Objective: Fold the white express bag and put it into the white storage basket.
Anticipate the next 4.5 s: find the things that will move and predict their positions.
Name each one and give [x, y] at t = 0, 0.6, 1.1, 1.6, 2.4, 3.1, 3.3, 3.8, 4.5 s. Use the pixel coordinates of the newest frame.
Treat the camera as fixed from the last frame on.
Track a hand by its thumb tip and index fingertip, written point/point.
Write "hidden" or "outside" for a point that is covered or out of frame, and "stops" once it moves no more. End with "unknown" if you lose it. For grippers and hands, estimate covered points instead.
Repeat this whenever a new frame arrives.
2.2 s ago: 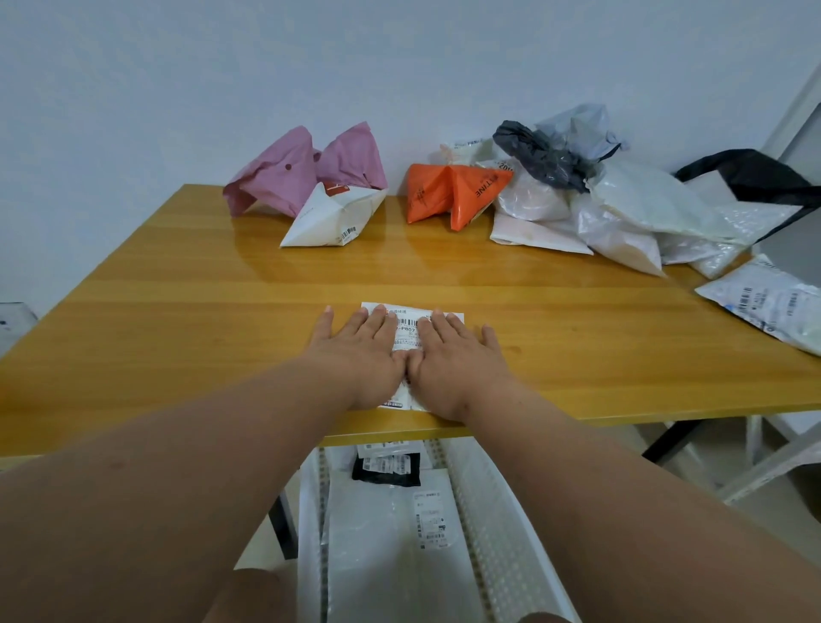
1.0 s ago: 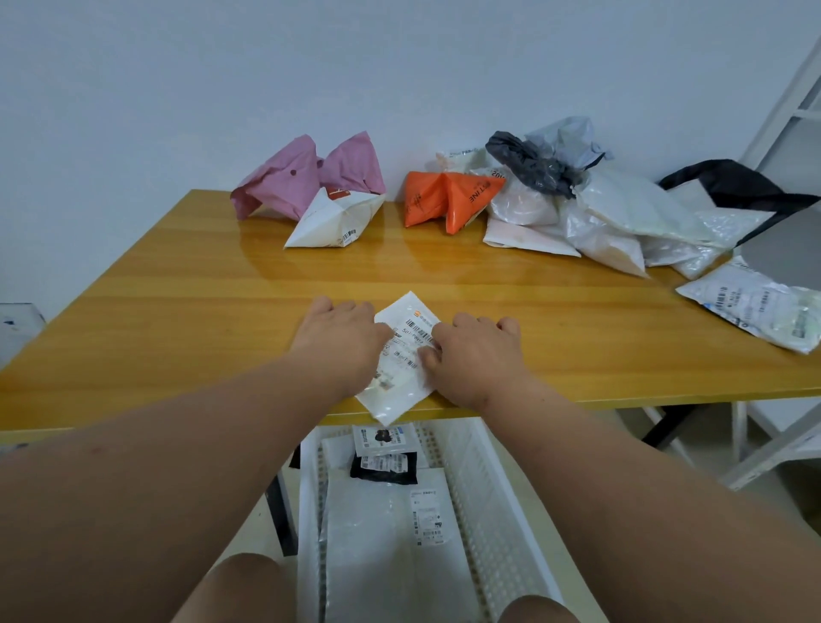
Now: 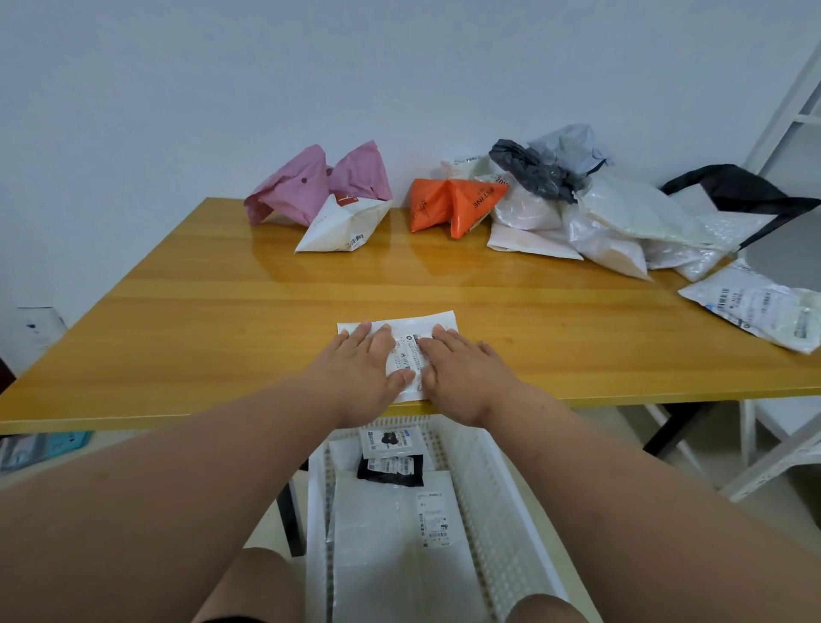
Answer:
small white express bag with barcode label: [404, 356] [407, 362] [395, 411] [398, 505] [399, 472] [399, 449] stops
left hand: [409, 368]/[391, 329] [384, 398]/[385, 366] [356, 416]/[357, 403] [348, 511]/[352, 513] [364, 468]/[356, 440] [397, 477]/[385, 461] [426, 416]/[403, 427] [509, 317]/[502, 299] [656, 298]/[647, 283]
right hand: [426, 363]/[421, 335] [419, 426]/[429, 377] [453, 423]/[443, 409] [454, 506]/[450, 503] [403, 460]/[407, 449] [420, 463]/[430, 452] [436, 424]/[442, 427] [525, 334]/[513, 340] [709, 307]/[710, 281]

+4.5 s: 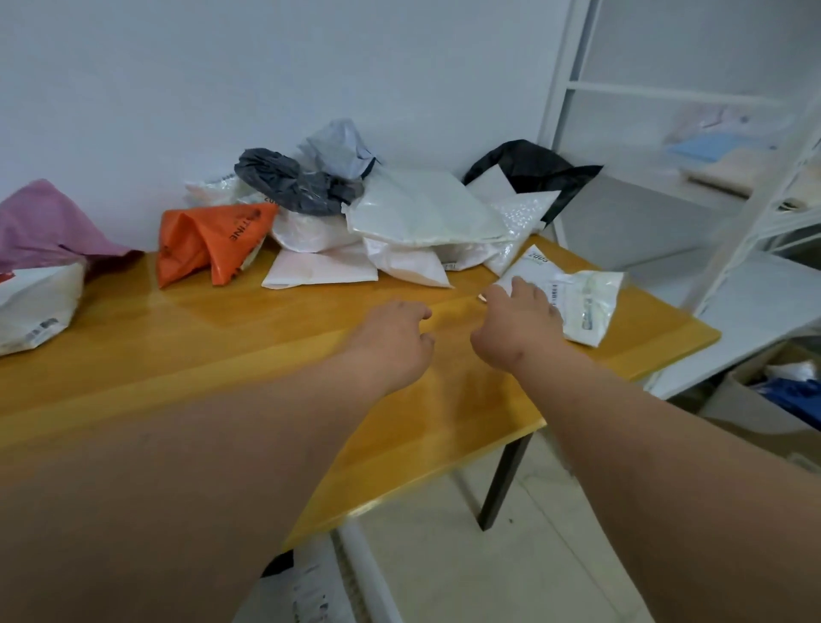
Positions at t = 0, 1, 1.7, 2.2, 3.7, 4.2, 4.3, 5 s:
glossy white express bag marked 2005: [562, 295] [427, 356] [175, 460] [146, 466] [174, 458] [175, 458] [174, 459] [151, 464]
left hand: [431, 329]/[427, 307] [405, 366]/[387, 298] [170, 445]/[179, 405] [131, 461]/[127, 409] [158, 443]/[163, 401] [157, 444]/[163, 404] [158, 443]/[162, 402] [130, 442]/[133, 402]
right hand: [489, 325]/[491, 289] [401, 382]/[430, 328] [161, 457]/[198, 400] [128, 473]/[175, 404] [171, 443]/[197, 399] [174, 444]/[200, 401] [176, 443]/[200, 400] [134, 452]/[156, 407]

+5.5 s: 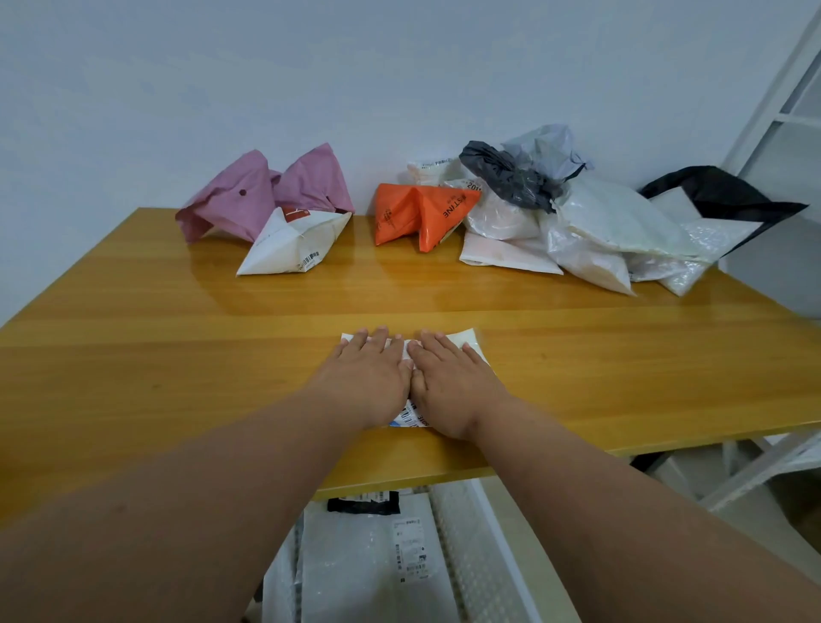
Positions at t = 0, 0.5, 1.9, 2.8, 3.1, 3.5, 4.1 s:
glossy white express bag marked 2005: [410, 376] [410, 376] [409, 412] [385, 398] [385, 401] stops
left hand: [404, 358]/[397, 330] [405, 357]/[393, 327] [370, 455]/[386, 396] [372, 384]/[362, 347] [369, 395]/[365, 349] [375, 385]/[372, 369] [384, 382]/[377, 352]
right hand: [412, 366]/[411, 338] [413, 365]/[412, 338] [432, 469]/[417, 401] [375, 391]/[401, 347] [378, 407]/[405, 351] [379, 411]/[403, 360] [383, 408]/[403, 361]

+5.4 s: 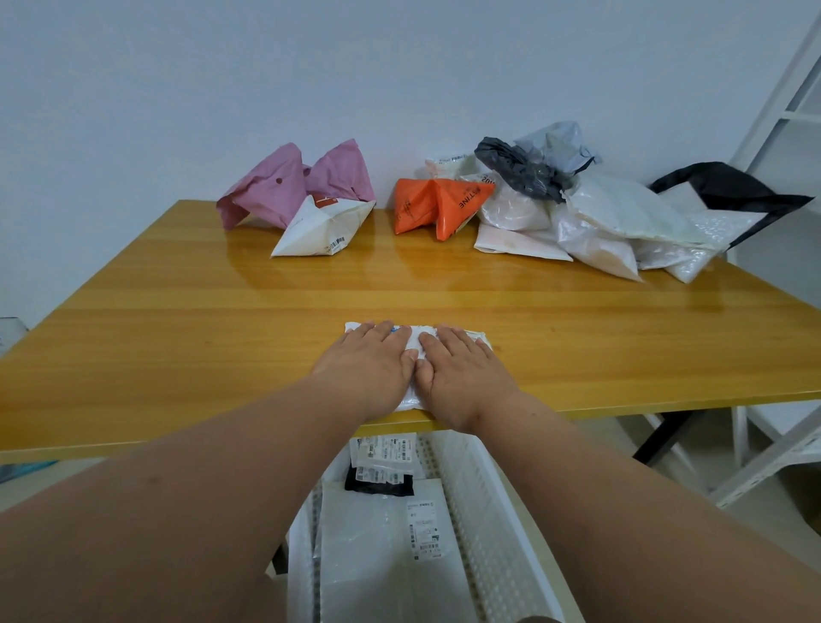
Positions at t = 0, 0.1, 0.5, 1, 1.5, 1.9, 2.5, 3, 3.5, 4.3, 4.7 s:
glossy white express bag marked 2005: [413, 366] [413, 366] [413, 366] [413, 365] [413, 366] [414, 367] [411, 363] [407, 390] [412, 420] [407, 591] [386, 547]
left hand: [410, 347]/[405, 322] [410, 347]/[405, 322] [410, 347]/[405, 322] [410, 347]/[404, 321] [410, 348]/[403, 322] [409, 347]/[405, 321] [409, 348]/[394, 311] [404, 460]/[391, 352] [381, 377]/[372, 370] [332, 561]/[333, 546] [337, 510]/[333, 508]
right hand: [421, 357]/[423, 331] [421, 357]/[422, 331] [421, 357]/[423, 331] [421, 356]/[424, 330] [421, 357]/[434, 325] [422, 357]/[432, 329] [420, 358]/[426, 326] [403, 437]/[425, 364] [449, 403]/[475, 411] [441, 548]/[448, 551] [422, 509]/[429, 488]

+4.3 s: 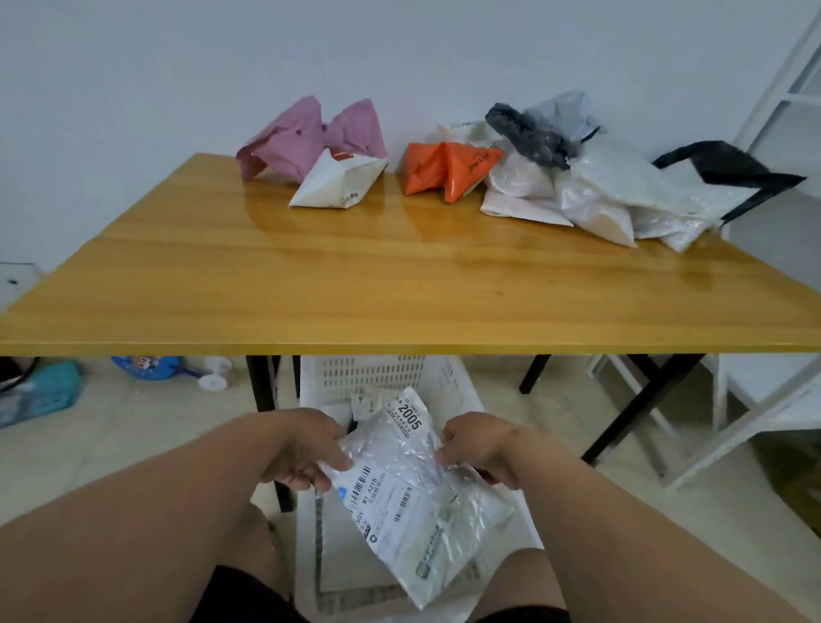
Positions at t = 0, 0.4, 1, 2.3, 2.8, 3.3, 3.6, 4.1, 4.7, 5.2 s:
glossy white express bag marked 2005: [410, 495] [390, 473] [343, 423] [335, 419] stops
white express bag with red print: [337, 181] [337, 181] [337, 181] [337, 181] [333, 176] [337, 189] [346, 229] [369, 279] [364, 303] [363, 306]
left hand: [345, 466]/[345, 458] [347, 436]/[342, 436] [350, 395]/[329, 385] [324, 221]/[316, 211] [300, 209]/[284, 187] [291, 176]/[285, 188] [323, 209]/[293, 211] [313, 248]/[345, 220] [353, 271]/[335, 250] [354, 280]/[338, 255]
right hand: [442, 461]/[448, 464] [423, 441]/[429, 426] [399, 412]/[403, 401] [378, 233]/[371, 233] [334, 161]/[360, 160] [354, 188]/[350, 196] [361, 235]/[362, 234] [384, 230]/[389, 224] [378, 273]/[389, 258] [371, 281]/[388, 262]

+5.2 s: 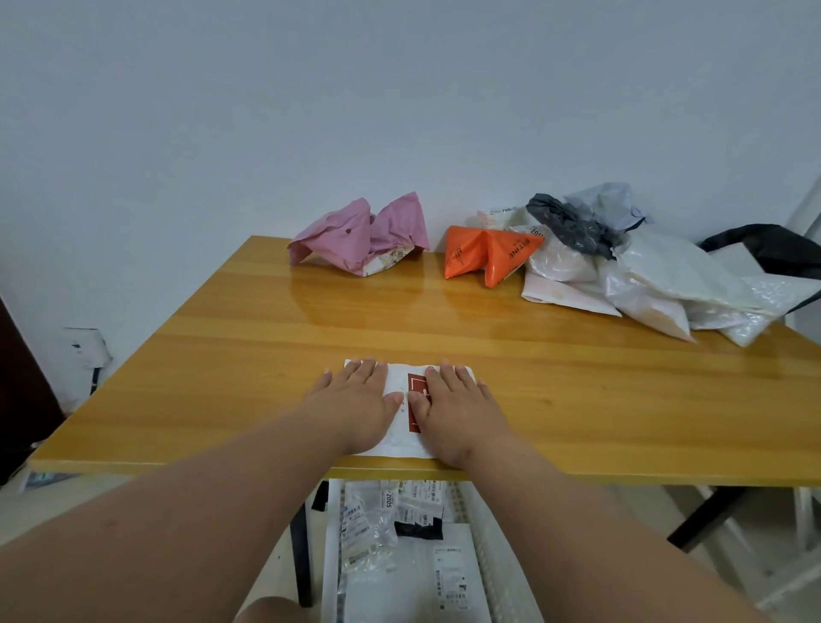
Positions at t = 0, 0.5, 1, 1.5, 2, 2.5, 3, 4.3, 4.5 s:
white express bag with red print: [403, 409] [404, 410] [406, 410] [407, 409] [405, 411] [410, 416] [411, 415] [398, 424] [395, 424]
left hand: [397, 388]/[381, 356] [396, 392]/[391, 362] [397, 397]/[383, 377] [404, 393]/[396, 359] [405, 393]/[395, 357] [402, 401]/[394, 364] [404, 401]/[405, 369] [400, 402]/[393, 363] [400, 402]/[393, 362]
right hand: [414, 390]/[430, 364] [414, 393]/[429, 365] [415, 395]/[431, 367] [416, 393]/[427, 365] [414, 394]/[412, 367] [411, 410]/[411, 376] [409, 410]/[408, 379] [411, 402]/[416, 369] [412, 403]/[416, 369]

